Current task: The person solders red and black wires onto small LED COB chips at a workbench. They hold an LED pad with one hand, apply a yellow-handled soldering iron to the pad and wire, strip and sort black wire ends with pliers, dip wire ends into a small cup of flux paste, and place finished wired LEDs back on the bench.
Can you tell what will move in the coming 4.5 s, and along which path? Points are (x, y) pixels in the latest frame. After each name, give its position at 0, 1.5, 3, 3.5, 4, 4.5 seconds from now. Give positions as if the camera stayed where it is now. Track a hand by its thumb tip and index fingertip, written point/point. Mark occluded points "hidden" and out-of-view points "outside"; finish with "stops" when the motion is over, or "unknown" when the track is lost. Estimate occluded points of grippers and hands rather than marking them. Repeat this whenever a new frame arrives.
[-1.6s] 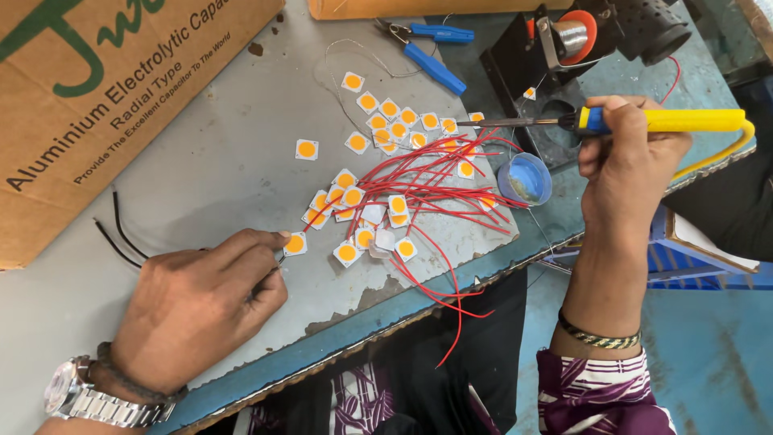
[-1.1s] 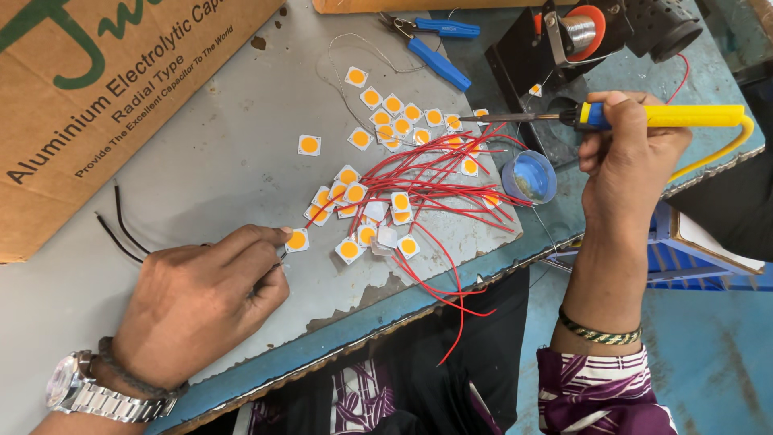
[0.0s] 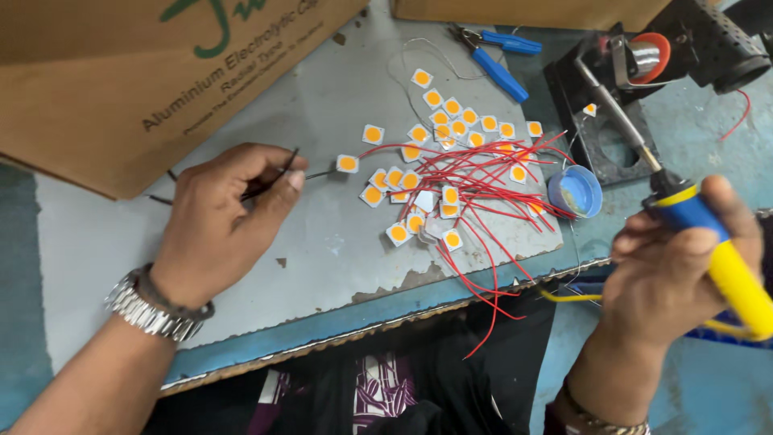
yellow-handled soldering iron: (682, 208) (563, 246) (532, 232) (724, 248) (681, 296) (640, 268)
LED chip with red and black wires: (348, 163) (517, 216) stops
LED chip with red wire: (399, 233) (477, 311) (460, 279) (465, 271) (462, 260) (458, 254)
single black wire: (272, 181) (344, 281) (335, 250) (343, 234) (338, 220) (333, 212)
left hand: (295, 179)/(291, 164) (450, 332)/(439, 329) (433, 302)/(430, 288) (443, 282)/(449, 272) (433, 273)/(446, 258) (428, 267)/(440, 252)
right hand: (700, 236)/(703, 191) (520, 304)/(543, 268) (509, 275)/(511, 254) (667, 288)/(703, 264) (690, 294)/(692, 276) (639, 265)/(638, 252)

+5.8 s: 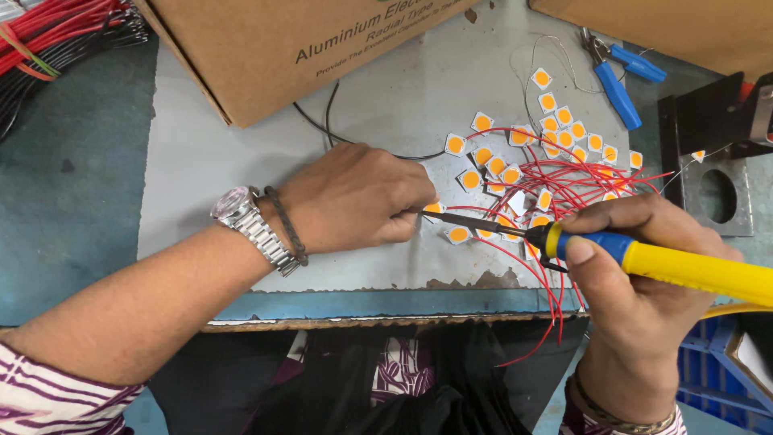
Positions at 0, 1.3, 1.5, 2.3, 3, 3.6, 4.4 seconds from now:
yellow-handled soldering iron: (586, 247) (598, 241) (622, 244) (607, 238) (637, 350) outside outside
LED chip with red wire: (432, 210) (443, 208) (443, 209) (447, 209) (448, 210) (457, 212) (484, 230)
single black wire: (331, 141) (344, 140) (345, 141) (346, 143) (346, 142) (343, 130) (375, 147)
left hand: (405, 217)/(414, 209) (417, 213)/(414, 207) (418, 214)/(413, 206) (421, 215)/(417, 207) (417, 216)/(427, 207) (423, 225)/(410, 222) (448, 243)/(443, 237)
right hand: (571, 236)/(581, 233) (590, 237)/(596, 231) (618, 235)/(621, 232) (596, 230)/(604, 226) (664, 361)/(663, 333) outside outside

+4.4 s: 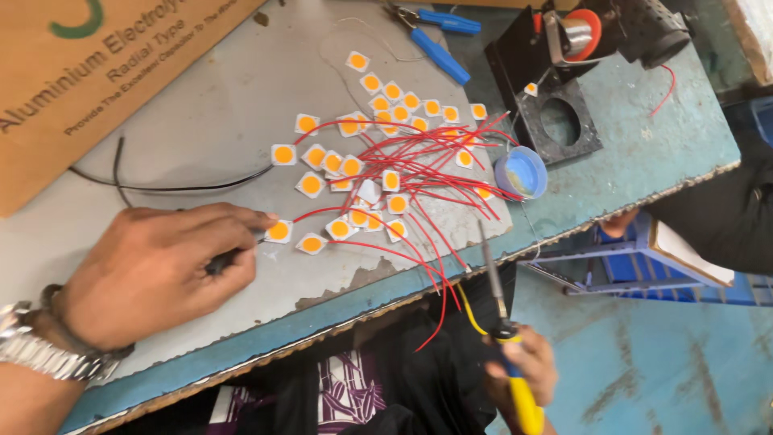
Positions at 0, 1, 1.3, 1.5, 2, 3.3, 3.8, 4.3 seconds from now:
yellow-handled soldering iron: (512, 350) (424, 201) (415, 199) (411, 200) (423, 199) (498, 188) (471, 189) (444, 193)
LED chip with red and black wires: (284, 155) (284, 155) (284, 155) (284, 155) (284, 155) hidden (278, 98) (141, 47)
LED chip with red wire: (279, 231) (258, 201) (256, 200) (257, 199) (253, 197) (255, 194) (232, 118) (71, 48)
single black wire: (124, 198) (114, 182) (113, 181) (111, 182) (101, 178) (97, 168) (205, 131) (13, 80)
left hand: (246, 253)/(239, 250) (240, 234)/(227, 217) (238, 236)/(228, 217) (239, 232)/(226, 218) (234, 231)/(218, 217) (233, 229)/(220, 212) (199, 152)/(182, 120) (15, 104)/outside
right hand: (493, 374)/(515, 354) (421, 187)/(426, 176) (409, 184)/(415, 177) (405, 188)/(411, 181) (418, 180)/(427, 177) (514, 182)/(517, 171) (468, 228)/(486, 173) (433, 234)/(450, 172)

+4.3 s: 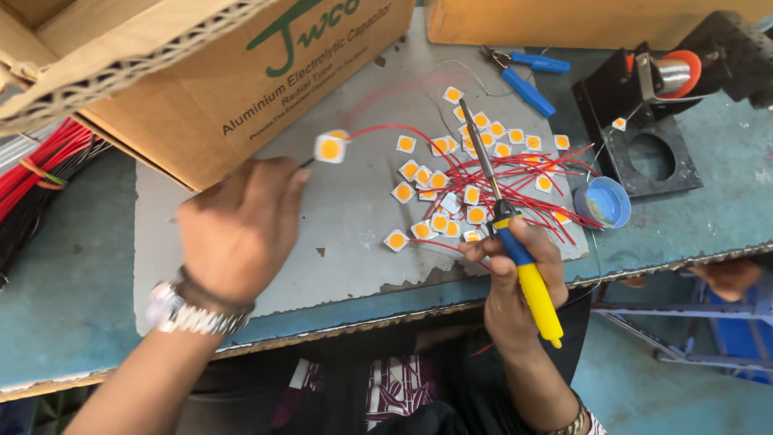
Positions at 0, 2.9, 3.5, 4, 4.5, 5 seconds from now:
banded bundle of red and black wires: (44, 173) outside (290, 398) outside outside (289, 428)
left hand: (301, 174)/(290, 173) (235, 434)/(259, 383) (283, 368)/(309, 358) (225, 399)/(274, 346) (253, 406)/(296, 378) (273, 385)/(305, 365)

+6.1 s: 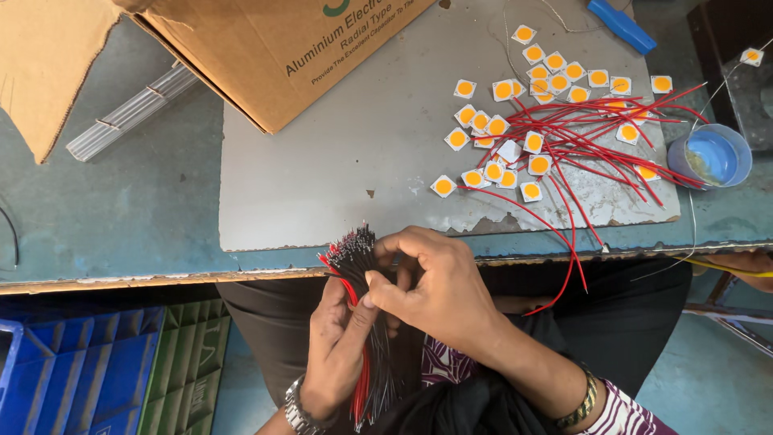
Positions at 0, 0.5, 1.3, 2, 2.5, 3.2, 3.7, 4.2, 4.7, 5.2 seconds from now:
banded bundle of red and black wires: (370, 314) (369, 316) (355, 303) (348, 304) (348, 305) (296, 354) (153, 125) stops
small bunch of black wires: hidden hidden (386, 252) (385, 253) (384, 255) (681, 209) (665, 261) (600, 355) (499, 364) (425, 338)
left hand: (372, 297)/(377, 280) (373, 300)/(375, 281) (365, 265)/(371, 256) (373, 273)/(370, 262) (356, 274)/(354, 263) (320, 319)/(312, 318) (253, 215)/(223, 155) (585, 388)/(561, 378) (495, 381)/(497, 350) (419, 365)/(417, 367)
right hand: (373, 279)/(383, 259) (374, 275)/(385, 262) (381, 264)/(379, 259) (384, 263)/(377, 252) (383, 263)/(370, 258) (712, 189)/(678, 183) (727, 265)/(702, 259) (637, 384)/(630, 357) (511, 380)/(546, 327) (433, 361)/(434, 338)

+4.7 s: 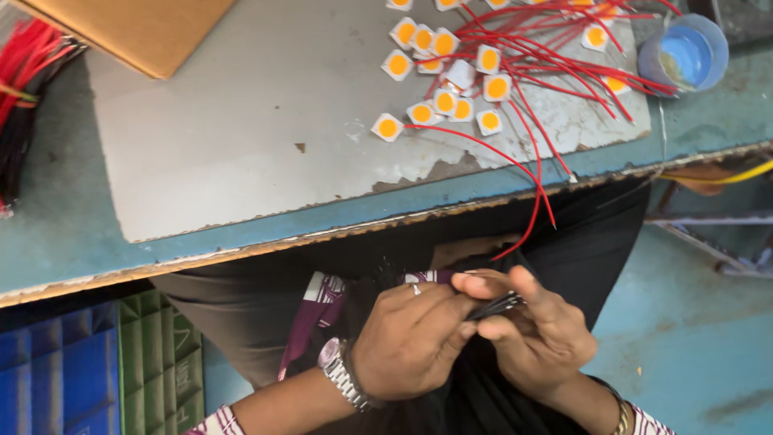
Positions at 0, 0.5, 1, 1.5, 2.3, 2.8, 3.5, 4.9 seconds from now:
small bunch of black wires: (477, 313) (396, 300) (310, 287) (220, 273) (212, 293) (384, 235) (378, 234) (173, 266)
left hand: (474, 330)/(473, 300) (395, 324)/(393, 326) (270, 309)/(276, 289) (213, 289)/(218, 285) (218, 279)/(232, 264) (377, 246)/(390, 254) (368, 248)/(381, 237) (212, 261)/(236, 251)
right hand: (490, 327)/(524, 269) (407, 323)/(405, 299) (293, 316)/(282, 276) (245, 286)/(225, 248) (310, 341)/(313, 327) (395, 234)/(384, 205) (383, 235)/(375, 230) unknown

